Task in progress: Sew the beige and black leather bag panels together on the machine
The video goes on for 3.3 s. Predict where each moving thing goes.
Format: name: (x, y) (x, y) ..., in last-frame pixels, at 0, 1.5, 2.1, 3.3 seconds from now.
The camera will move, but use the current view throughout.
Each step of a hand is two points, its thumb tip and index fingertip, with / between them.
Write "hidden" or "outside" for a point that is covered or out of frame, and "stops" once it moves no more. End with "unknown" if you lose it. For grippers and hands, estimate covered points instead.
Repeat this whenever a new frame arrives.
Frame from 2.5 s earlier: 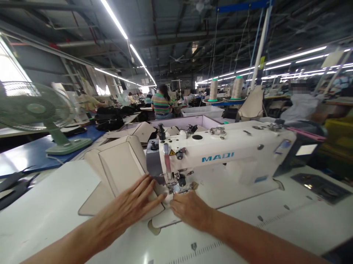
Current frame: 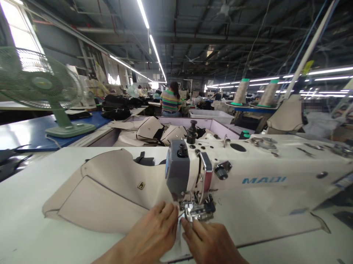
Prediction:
left hand: (174, 225)/(177, 218) (175, 225)/(176, 222) (170, 227)/(171, 227) (171, 230)/(169, 226)
right hand: (187, 231)/(182, 223) (186, 227)/(181, 218) (187, 227)/(181, 224) (185, 223)/(180, 223)

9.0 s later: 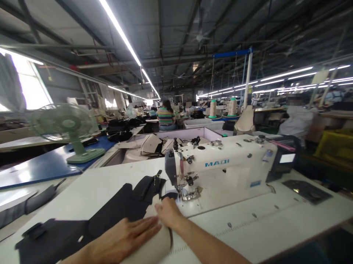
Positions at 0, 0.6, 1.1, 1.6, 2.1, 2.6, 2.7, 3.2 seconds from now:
beige leather bag panel: (152, 242) (161, 213) (167, 230) (169, 225) (167, 224) (177, 223) stops
metal swing-away edge guide: (190, 195) (190, 195) (190, 195) (193, 193) (199, 198) stops
left hand: (136, 234)/(158, 222) (161, 208)/(172, 197) (166, 215)/(174, 209) (167, 212)/(174, 207) (166, 207)/(175, 204) (176, 210)/(183, 205) stops
right hand: (155, 205)/(158, 209) (176, 218)/(177, 222) (183, 236)/(185, 237) (192, 200)/(185, 199) (180, 233)/(175, 227) (187, 232)/(179, 227) stops

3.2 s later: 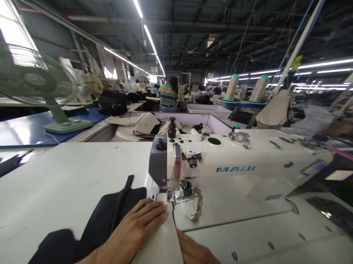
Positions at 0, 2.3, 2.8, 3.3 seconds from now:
beige leather bag panel: (160, 244) (157, 225) outside outside
left hand: (159, 228)/(171, 214) (162, 210)/(171, 205) (74, 181)/(101, 170) outside/(147, 260)

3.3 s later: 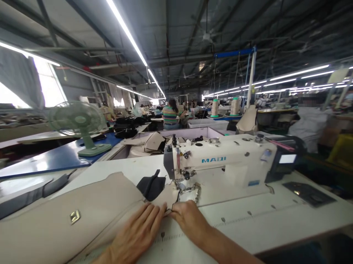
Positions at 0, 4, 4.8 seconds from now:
beige leather bag panel: (83, 220) (124, 186) (125, 181)
right hand: (170, 215)/(173, 223) (184, 196)/(179, 197) (180, 193)/(180, 197)

